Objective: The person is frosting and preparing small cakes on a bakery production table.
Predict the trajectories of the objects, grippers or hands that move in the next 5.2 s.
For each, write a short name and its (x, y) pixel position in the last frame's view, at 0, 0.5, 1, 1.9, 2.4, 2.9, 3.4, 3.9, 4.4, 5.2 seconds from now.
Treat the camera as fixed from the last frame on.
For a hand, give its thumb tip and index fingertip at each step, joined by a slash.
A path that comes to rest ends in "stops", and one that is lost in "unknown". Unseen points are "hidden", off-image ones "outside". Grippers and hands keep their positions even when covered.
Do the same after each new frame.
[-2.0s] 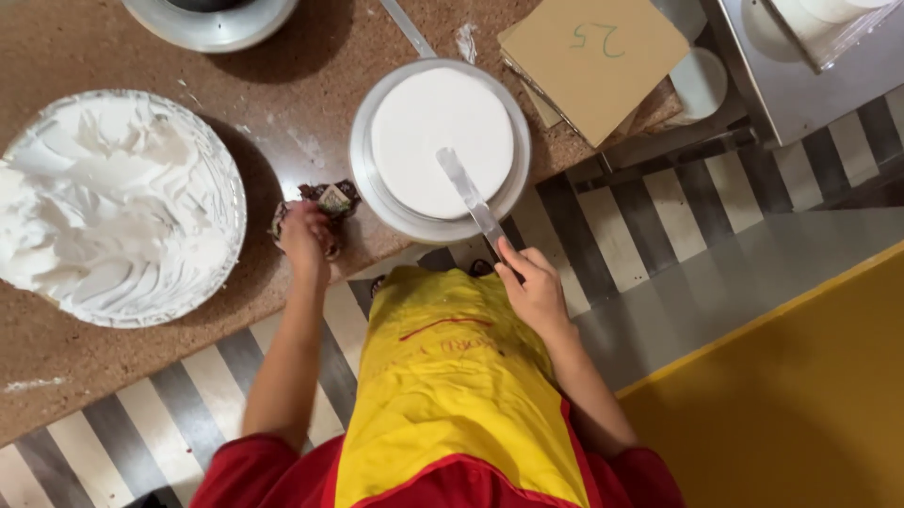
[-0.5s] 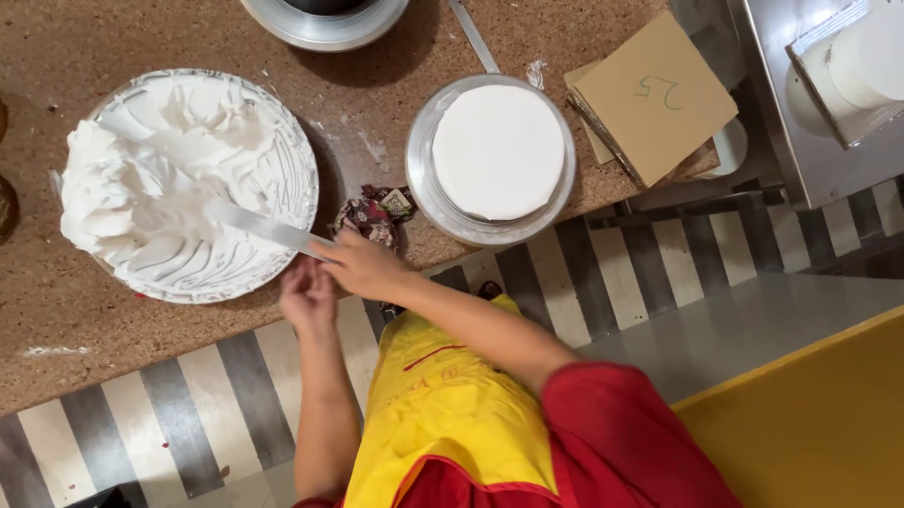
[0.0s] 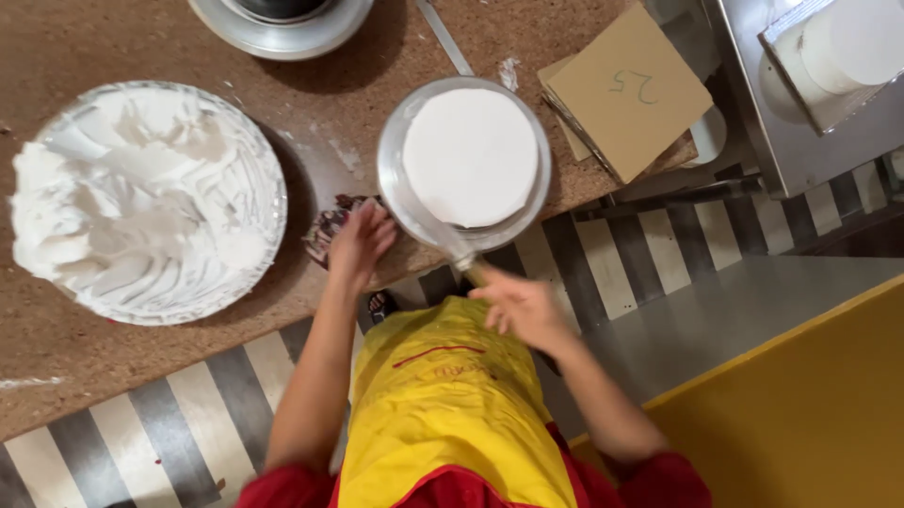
icing spatula with black handle: (463, 260) (682, 222) (691, 199) (667, 185) (716, 190) (573, 216) (371, 243) (613, 233) (739, 257) (665, 212)
round white frosted cake: (470, 157) (470, 157) (470, 157) (470, 157) (470, 157) (470, 157) (470, 157) (440, 187) (510, 178) (510, 178)
round metal cake turntable: (463, 165) (463, 165) (463, 165) (463, 165) (463, 165) (484, 180) (505, 160) (437, 193) (502, 182) (502, 182)
left hand: (354, 210)/(374, 203) (473, 327)/(474, 324) (647, 240)/(639, 193) (630, 231)/(620, 181) (542, 211)/(551, 199) (474, 270)/(428, 243) (303, 270)/(284, 248) (350, 169)/(360, 171) (583, 330)/(582, 329) (626, 247)/(612, 193)
right hand: (486, 293)/(474, 270) (708, 234)/(684, 208) (669, 202)/(679, 167) (649, 187)/(649, 156) (682, 203)/(692, 173) (589, 258)/(594, 248) (382, 257)/(394, 251) (613, 264)/(613, 252) (727, 264)/(720, 225) (644, 208)/(646, 178)

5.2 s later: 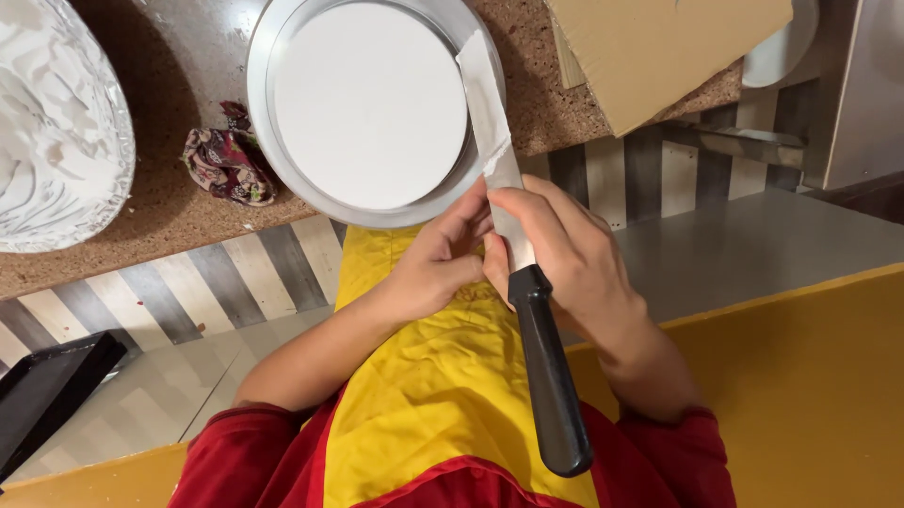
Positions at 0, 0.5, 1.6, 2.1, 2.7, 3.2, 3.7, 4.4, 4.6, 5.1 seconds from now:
icing spatula with black handle: (520, 254) (512, 247) (180, 193) (295, 256) (679, 303) (538, 292) (529, 246) (660, 217) (721, 253) (204, 187)
left hand: (490, 264)/(498, 171) (490, 258)/(499, 170) (157, 204)/(146, 185) (218, 144)/(244, 132) (344, 318)/(351, 316) (500, 292)/(511, 201) (494, 261)/(510, 170) (196, 122)/(182, 83) (220, 128)/(214, 108) (158, 195)/(146, 178)
right hand: (496, 235)/(503, 190) (486, 230)/(491, 188) (209, 220)/(225, 217) (309, 291)/(322, 286) (689, 344)/(699, 285) (515, 275)/(522, 229) (507, 230)/(513, 182) (634, 266)/(671, 204) (706, 291)/(767, 231) (229, 211)/(255, 212)

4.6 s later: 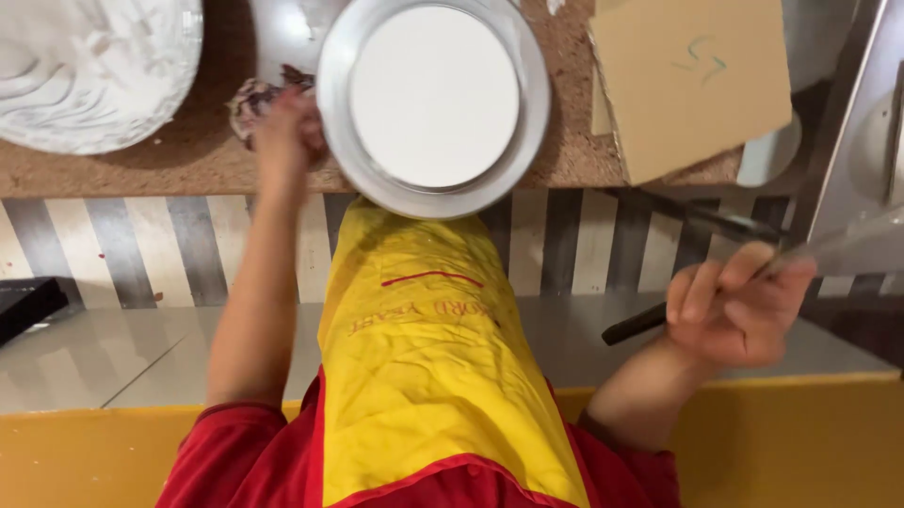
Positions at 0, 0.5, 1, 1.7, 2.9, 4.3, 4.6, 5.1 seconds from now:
icing spatula with black handle: (756, 271) (275, 152) (402, 226) (689, 304) (593, 223) (406, 187) (225, 112) (534, 277)
round white frosted cake: (434, 96) (434, 96) (434, 96) (434, 96) (434, 96) (434, 96) (434, 96) (460, 77)
round metal cake turntable: (432, 102) (455, 96) (458, 112) (452, 87) stops
left hand: (303, 102)/(298, 86) (217, 157)/(205, 141) (342, 107)/(361, 113) (465, 305)/(464, 305) (530, 249)/(556, 172) (334, 163)/(314, 134) (201, 141)/(186, 109) (353, 68)/(374, 72)
right hand: (738, 305)/(801, 253) (292, 178)/(315, 184) (411, 256)/(418, 261) (674, 302)/(703, 248) (565, 205)/(586, 158) (417, 217)/(425, 217) (245, 133)/(260, 129) (519, 288)/(549, 265)

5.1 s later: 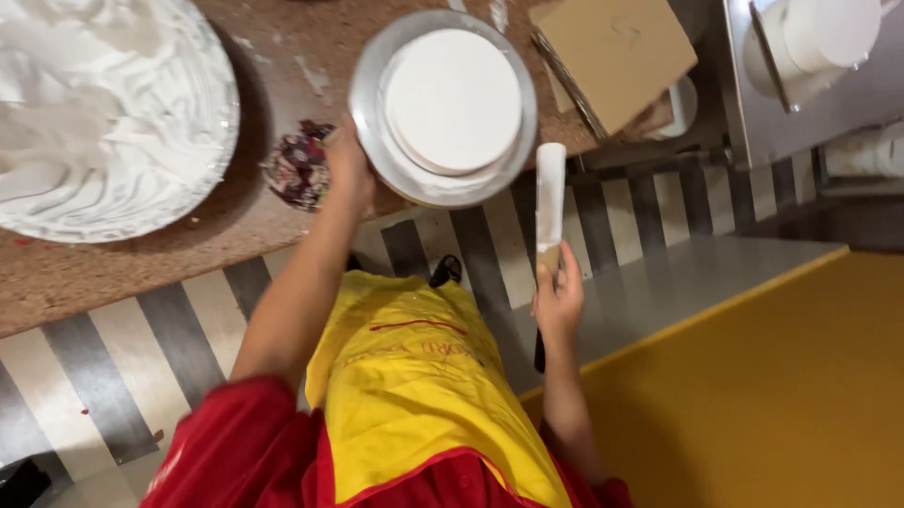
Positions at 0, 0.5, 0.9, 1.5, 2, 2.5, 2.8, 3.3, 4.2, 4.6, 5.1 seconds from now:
icing spatula with black handle: (547, 257) (540, 245) (541, 279) (255, 167) (600, 258) (642, 286) (534, 249) (524, 241) (684, 242) (632, 265) (604, 252)
round white frosted cake: (451, 102) (458, 113) (468, 118) (472, 112) (418, 99) (400, 79) (400, 79) (400, 79) (405, 78) (479, 153) (479, 153)
round metal cake turntable: (442, 109) (454, 123) (458, 128) (457, 122) (413, 110) (402, 93) (402, 93) (402, 93) (428, 97) (592, 163) (592, 163)
left hand: (346, 114)/(363, 115) (402, 252)/(405, 256) (362, 146)/(386, 149) (310, 237)/(332, 230) (309, 70)/(328, 71) (431, 268)/(436, 264) (487, 258)/(499, 220) (482, 257)/(493, 215) (391, 167)/(378, 135) (495, 138)/(491, 134) (454, 149)/(440, 147)
right hand: (537, 268)/(556, 244) (540, 259)/(547, 232) (544, 291)/(543, 263) (294, 204)/(272, 174) (593, 284)/(613, 266) (640, 285)/(643, 257) (528, 254)/(522, 235) (517, 246)/(511, 227) (639, 291)/(665, 255) (612, 293)/(627, 276) (591, 277)/(602, 263)

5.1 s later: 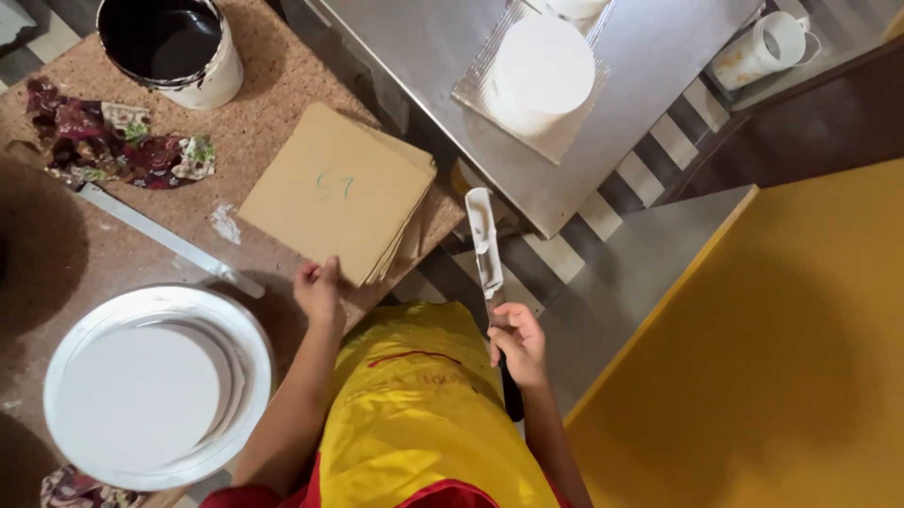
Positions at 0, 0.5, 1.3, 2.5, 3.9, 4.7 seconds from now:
icing spatula with black handle: (496, 299) (521, 249) (397, 278) (398, 257) (409, 283) (381, 293)
round white frosted cake: (145, 395) (145, 395) (145, 395) (145, 395) (203, 308) (252, 292)
square silver cake board: (353, 212) (382, 323) (161, 293) (198, 473) (139, 446) outside
left hand: (331, 259)/(317, 264) (311, 337)/(304, 340) (212, 324)/(210, 308) (272, 454)/(284, 408) (224, 436)/(239, 375) outside
right hand: (494, 331)/(499, 312) (519, 257)/(507, 254) (419, 290)/(424, 275) (412, 262)/(391, 245) (420, 281)/(408, 278) (389, 294)/(378, 287)

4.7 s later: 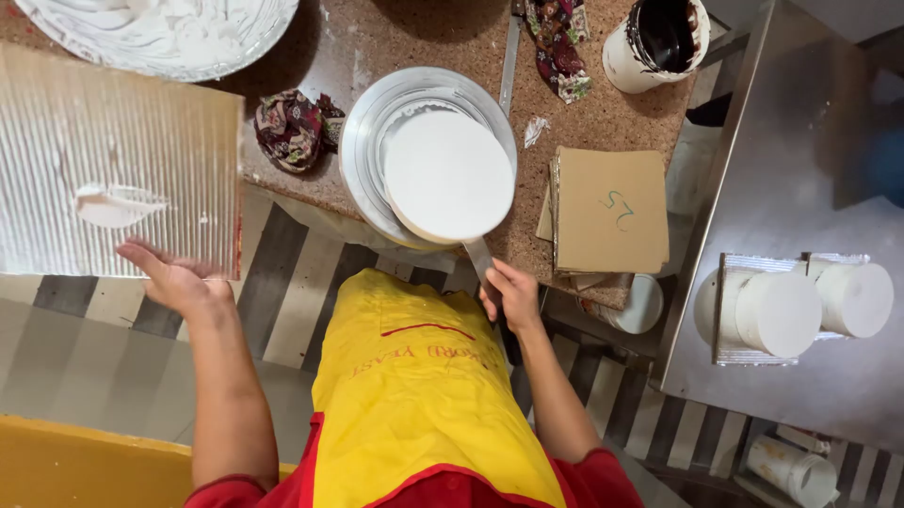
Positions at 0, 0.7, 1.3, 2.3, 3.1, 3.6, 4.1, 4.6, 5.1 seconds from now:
icing spatula with black handle: (483, 264) (579, 310) (633, 372) (528, 203) (505, 202) (473, 209) (215, 213) outside outside
round white frosted cake: (448, 175) (565, 206) (661, 103) (805, 141) (805, 141) (805, 141) hidden hidden hidden
round metal cake turntable: (427, 158) (427, 158) (427, 158) (410, 146) (453, 140) (460, 140) (378, 127) hidden hidden
square silver cake board: (113, 169) (550, 217) (651, 111) (793, 147) (793, 147) (793, 147) hidden hidden hidden
left hand: (126, 252)/(140, 230) (465, 196)/(486, 221) (578, 94)/(583, 110) (304, 116)/(319, 125) (371, 202)/(381, 193) (406, 183)/(416, 172) (77, 241)/(91, 228) unknown
right hand: (491, 271)/(483, 257) (588, 309)/(575, 298) (638, 388)/(631, 392) (530, 218)/(540, 188) (511, 222)/(516, 194) (479, 224)/(480, 194) (222, 220)/(217, 211) outside outside

